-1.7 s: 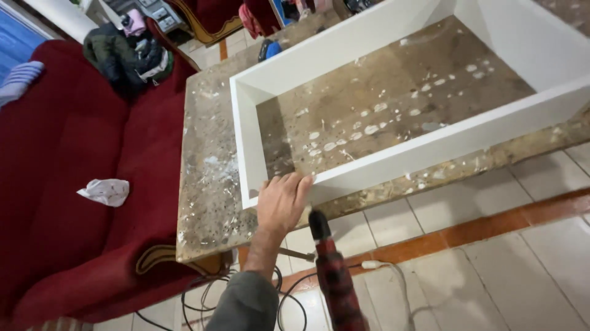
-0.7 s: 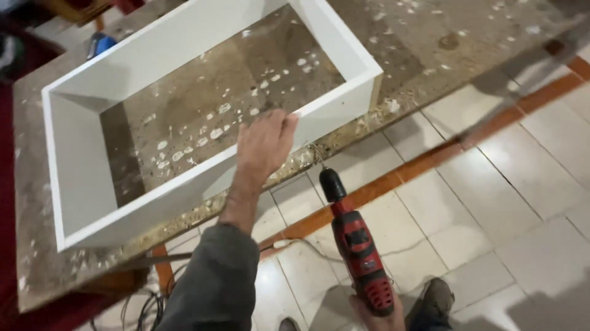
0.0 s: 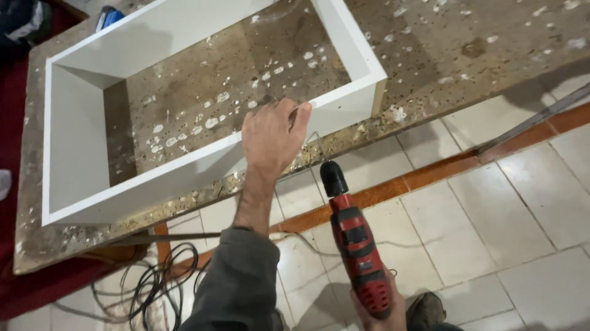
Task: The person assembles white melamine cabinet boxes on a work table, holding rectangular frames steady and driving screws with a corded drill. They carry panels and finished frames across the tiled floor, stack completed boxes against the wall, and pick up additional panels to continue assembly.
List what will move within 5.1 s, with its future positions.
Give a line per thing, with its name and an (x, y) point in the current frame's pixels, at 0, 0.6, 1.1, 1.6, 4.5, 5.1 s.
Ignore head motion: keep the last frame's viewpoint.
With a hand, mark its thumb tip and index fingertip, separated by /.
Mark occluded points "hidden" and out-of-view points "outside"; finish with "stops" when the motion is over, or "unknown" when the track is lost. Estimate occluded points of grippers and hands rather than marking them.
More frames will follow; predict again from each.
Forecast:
red corded drill: (356, 241) (344, 214) hidden hidden hidden hidden
white cabinet frame: (210, 101) (212, 97) (212, 86) (196, 92) (232, 78) (153, 207)
left hand: (307, 105)/(294, 121) (313, 114)/(292, 122) (314, 123)/(290, 120) (313, 146)/(301, 142) (322, 135)/(316, 146) (307, 196)/(304, 199)
right hand: (355, 293)/(373, 266) (342, 266)/(351, 250) unknown

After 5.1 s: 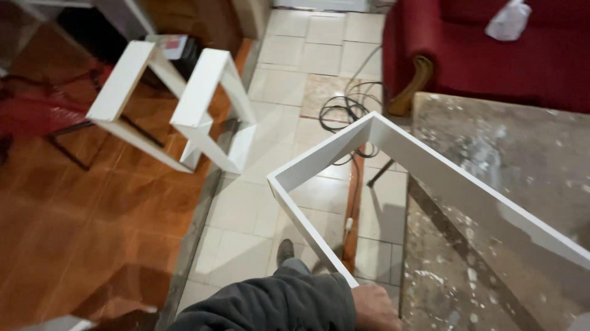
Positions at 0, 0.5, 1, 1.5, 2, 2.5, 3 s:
white cabinet frame: (424, 225) (350, 210) (288, 174) (246, 123) (249, 102) (247, 91) (229, 107)
left hand: (385, 328)/(383, 322) (353, 277)/(362, 272) (251, 205)/(259, 204) (212, 159)/(212, 158) (231, 232)/(226, 244) (228, 210)/(224, 223) (205, 213)/(204, 222)

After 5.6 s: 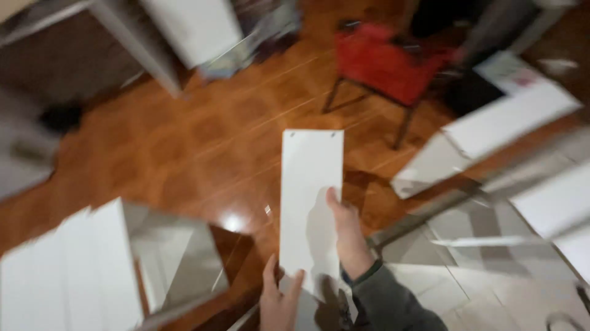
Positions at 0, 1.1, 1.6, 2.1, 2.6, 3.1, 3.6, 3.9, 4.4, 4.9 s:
white cabinet frame: (311, 221) hidden outside outside outside outside outside outside outside outside

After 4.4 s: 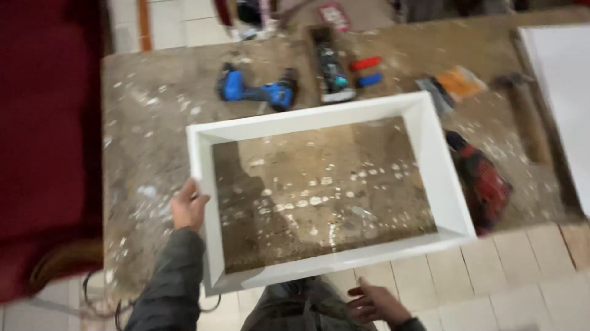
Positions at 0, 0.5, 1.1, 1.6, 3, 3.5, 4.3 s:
white cabinet frame: (324, 188) (314, 197) (259, 201) (258, 205) (381, 210) (396, 185) (400, 173)
left hand: (205, 195)/(196, 181) (201, 281)/(207, 263) (214, 317)/(209, 281) (218, 328)/(227, 311) (451, 263)/(448, 246) (462, 244)/(444, 238) (452, 248)/(440, 238)
right hand: (363, 279)/(350, 293) (234, 277)/(234, 265) (232, 258)/(240, 260) (224, 260)/(235, 262) (473, 271)/(487, 255) (495, 218)/(502, 210) (493, 197)/(483, 193)

